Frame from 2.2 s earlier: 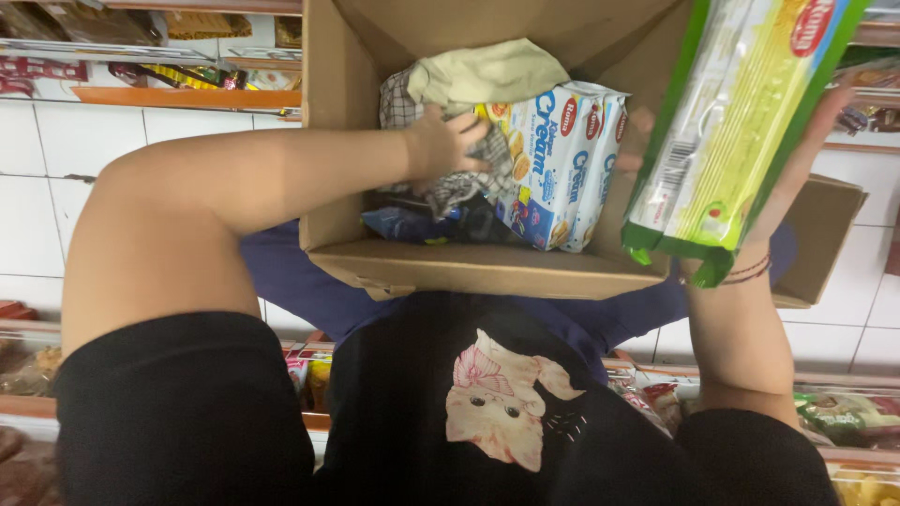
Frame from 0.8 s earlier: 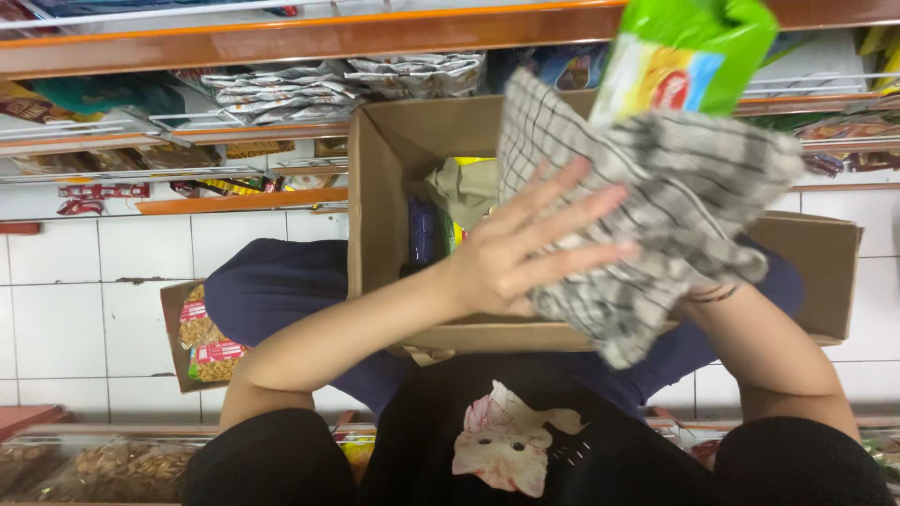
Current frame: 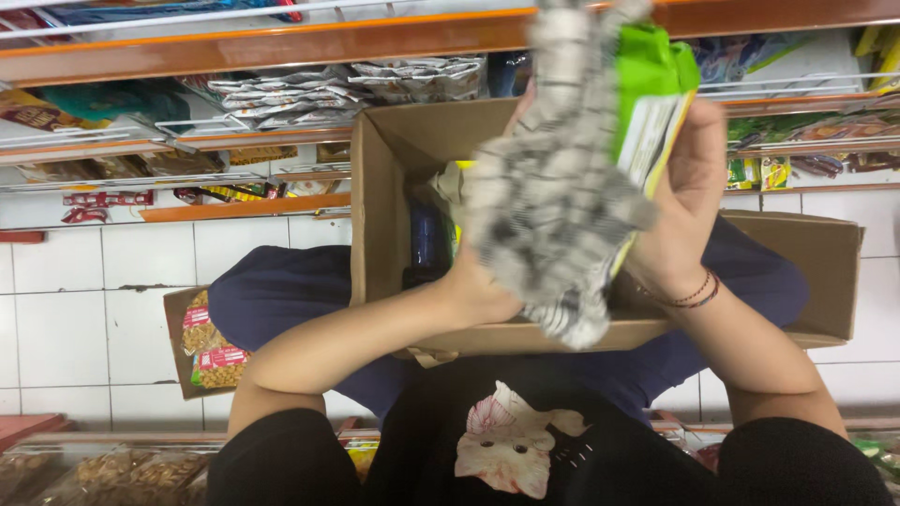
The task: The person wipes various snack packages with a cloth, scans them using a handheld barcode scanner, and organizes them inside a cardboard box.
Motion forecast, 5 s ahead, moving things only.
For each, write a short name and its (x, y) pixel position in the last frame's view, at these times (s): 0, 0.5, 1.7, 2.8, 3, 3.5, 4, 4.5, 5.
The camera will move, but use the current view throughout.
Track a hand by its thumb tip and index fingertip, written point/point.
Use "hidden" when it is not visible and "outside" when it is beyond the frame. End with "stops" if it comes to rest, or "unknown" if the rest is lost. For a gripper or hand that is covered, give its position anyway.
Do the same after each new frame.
green Sari Gandum biscuit pack: (650, 141) (646, 169) (663, 181) (637, 189) (667, 189) (621, 183) (618, 187) (606, 185) (572, 205)
checkered cloth: (560, 190) (507, 157) (464, 183) (496, 220) stops
black barcode scanner: (490, 289) (490, 289) (490, 289) (522, 222) (497, 204) (575, 285) (561, 296) (488, 215) (481, 220)
left hand: (563, 251)/(563, 187) (566, 223)/(569, 130) (471, 233)/(479, 223) (506, 216)/(525, 214) (500, 224)/(507, 214) (533, 346)/(575, 298) (519, 349)/(556, 308) (464, 255)/(463, 206) (490, 185)/(486, 169)
right hand: (646, 150)/(658, 111) (640, 178)/(595, 150) (739, 175)/(665, 147) (688, 196)/(614, 173) (728, 205)/(635, 161) (668, 170)/(622, 121) (661, 171)/(595, 145) (656, 168)/(600, 144) (576, 253)/(584, 168)

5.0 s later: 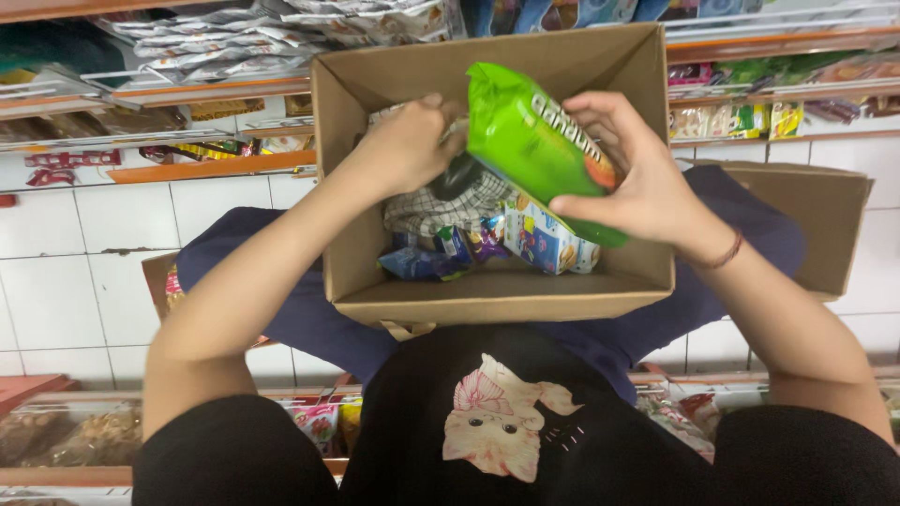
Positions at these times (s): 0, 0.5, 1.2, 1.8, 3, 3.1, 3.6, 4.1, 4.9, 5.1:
green Sari Gandum biscuit pack: (548, 152) (567, 107) outside outside outside outside hidden hidden hidden hidden
pale green cloth: (489, 126) (489, 126) (489, 126) (489, 126) (489, 126) (489, 126) (489, 126) (489, 126) (489, 126) (467, 136)
black barcode scanner: (457, 171) (437, 168) (410, 163) (410, 163) (410, 163) (410, 163) (410, 163) (410, 163) (360, 154) (366, 159)
left hand: (464, 132)/(461, 114) (492, 161)/(459, 33) outside outside outside (637, 30)/outside (544, 171)/(594, 105) (551, 166)/(560, 114) (386, 201)/(425, 134) (393, 183)/(431, 145)
right hand: (552, 206)/(562, 108) (600, 177)/(744, 20) outside outside outside outside (624, 102)/(626, 95) (573, 155)/(560, 103) (529, 163)/(501, 112) (489, 149)/(467, 109)

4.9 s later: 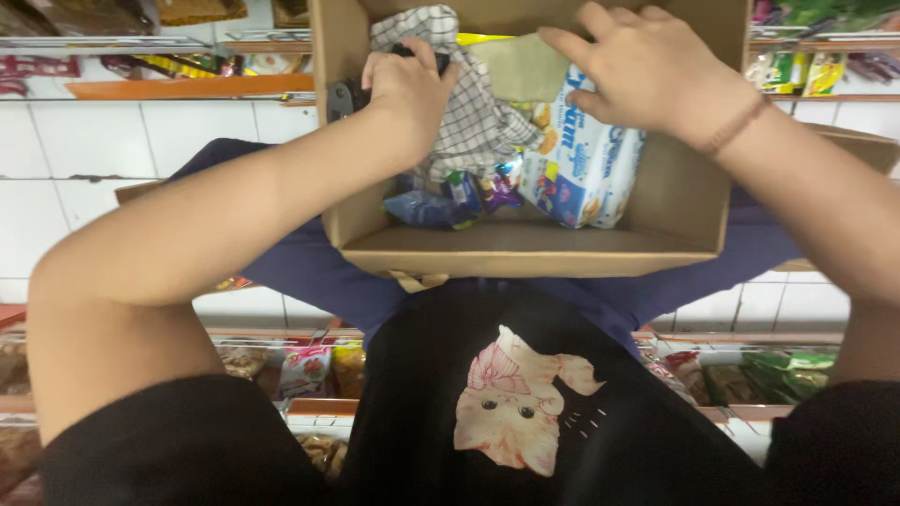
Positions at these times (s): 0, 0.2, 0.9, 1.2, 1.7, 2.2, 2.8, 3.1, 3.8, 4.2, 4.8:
pale green cloth: (517, 67) (500, 72) (532, 84) (537, 37) (367, 43) (380, 58) outside outside outside outside outside
black barcode scanner: (387, 82) (393, 87) (374, 54) hidden hidden hidden (349, 27) stops
blue Frozen snack pouch: (426, 209) (426, 209) (426, 209) (426, 209) (426, 209) (432, 187) (565, 28) (614, 9) (598, 39) (615, 75) (625, 42)
left hand: (407, 141)/(455, 66) (416, 122)/(460, 79) (416, 102)/(428, 84) (451, 74)/outside (356, 37)/outside (386, 71)/(356, 14) (506, 65)/outside (541, 5)/outside (514, 87)/outside (521, 90)/outside (589, 88)/outside
right hand: (579, 104)/(555, 40) (525, 88)/(504, 39) (546, 89)/(543, 49) (559, 52)/(562, 20) (462, 168)/(447, 161) (450, 184)/(448, 178) outside (640, 15)/outside (627, 41)/outside (647, 41)/(595, 74) (652, 17)/outside

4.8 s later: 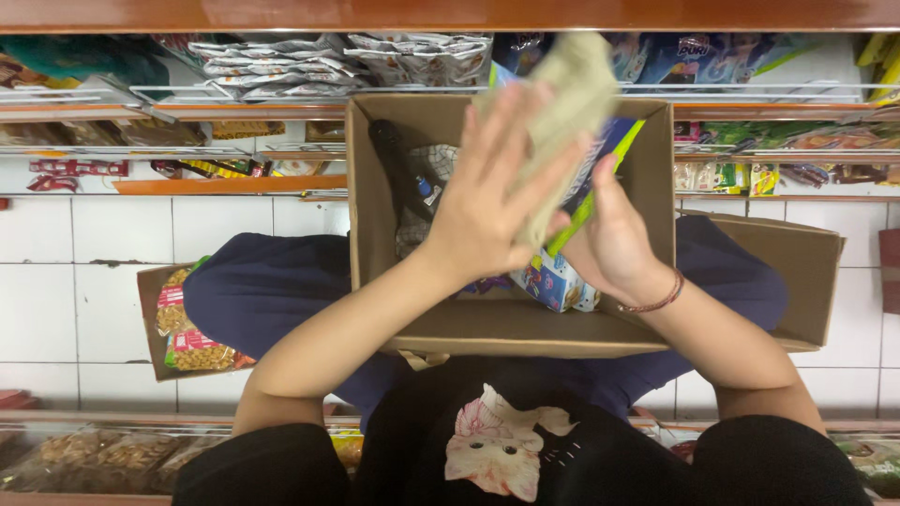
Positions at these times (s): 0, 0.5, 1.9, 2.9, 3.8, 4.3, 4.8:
checkered cloth: (429, 176) (429, 176) (429, 176) (429, 176) (536, 162) (651, 187) (598, 227)
pale green cloth: (555, 126) (484, 145) (567, 147) (554, 153) hidden hidden hidden
blue Frozen snack pouch: (598, 169) (695, 115) (609, 175) (685, 178) (684, 175) (669, 150) (652, 122)
left hand: (572, 208)/(584, 143) (495, 203)/(500, 166) (563, 227)/(591, 167) (509, 213)/(545, 177) (494, 189)/(493, 142) (597, 232)/(583, 224) (566, 262)/(560, 258)
right hand: (613, 162)/(556, 134) (742, 143)/(675, 91) (609, 151)/(559, 136) (721, 186)/(704, 148) (670, 200)/(717, 156) (658, 191)/(619, 153) (729, 149)/(672, 97)

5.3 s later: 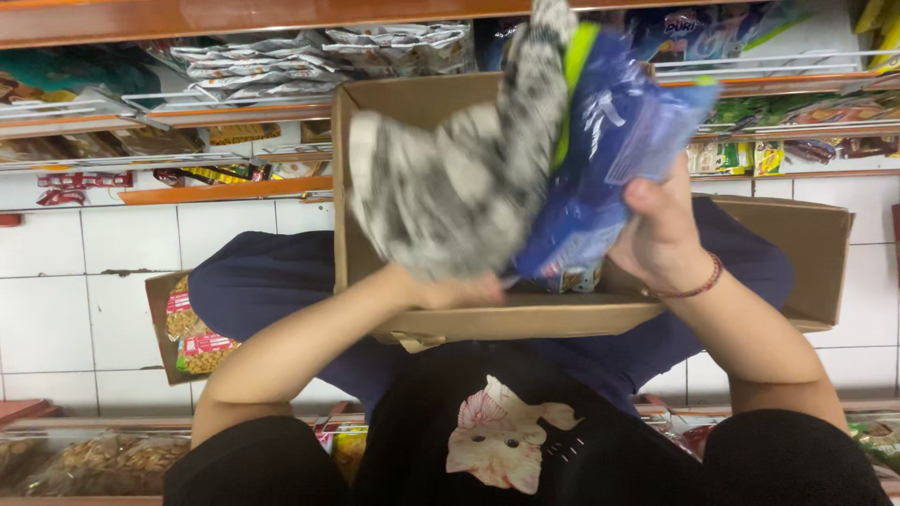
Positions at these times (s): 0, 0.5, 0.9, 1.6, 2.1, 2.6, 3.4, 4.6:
checkered cloth: (457, 176) (559, 229) (530, 176) (500, 199) (509, 274) stops
black barcode scanner: (395, 190) (395, 190) (395, 190) (395, 190) (395, 190) (395, 190) (406, 167) (528, 191)
blue Frozen snack pouch: (612, 155) (631, 161) (672, 212) (657, 203) (582, 247) (591, 171) (574, 185) (706, 144)
left hand: (498, 226)/(490, 196) (555, 266)/(568, 250) (547, 281)/(518, 201) (517, 218)/(507, 188) (518, 185)/(541, 214) (540, 216)/(524, 161) (438, 196)/(441, 178) (513, 257)/(500, 205)
right hand: (641, 178)/(622, 87) (580, 204)/(605, 120) (560, 228)/(583, 153) (627, 255)/(672, 158) (594, 277)/(592, 256) (764, 183)/(603, 113) (592, 209)/(581, 172) (730, 176)/(711, 139)

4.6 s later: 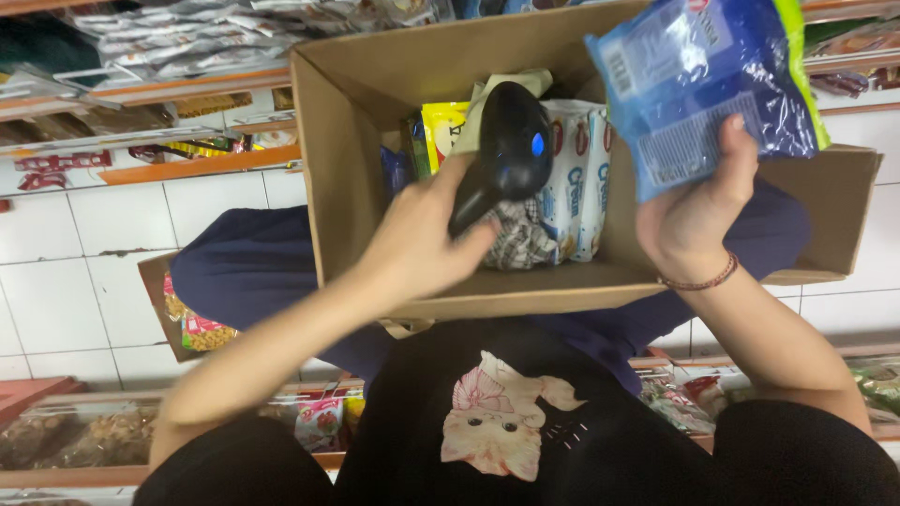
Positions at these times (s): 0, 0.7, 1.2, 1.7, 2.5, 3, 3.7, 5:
pale green cloth: (492, 101) (492, 101) (492, 101) (492, 101) (492, 101) (492, 101) (492, 101) (438, 188)
black barcode scanner: (503, 155) hidden hidden hidden hidden hidden hidden (452, 206)
blue Frozen snack pouch: (710, 84) (646, 93) (851, 65) outside outside outside outside hidden
white and blue Roma Cream pack: (565, 180) (565, 180) (565, 180) (565, 180) (565, 180) (565, 180) (565, 180) (534, 176)
left hand: (490, 230)/(474, 172) (552, 181)/(542, 105) (751, 135)/(763, 23) outside outside (815, 52)/outside (808, 102)/(862, 67) (416, 204)/(414, 187)
right hand: (738, 122)/(717, 77) (625, 163)/(638, 93) (832, 101)/outside outside outside outside (880, 19)/outside (521, 134)/(510, 122)

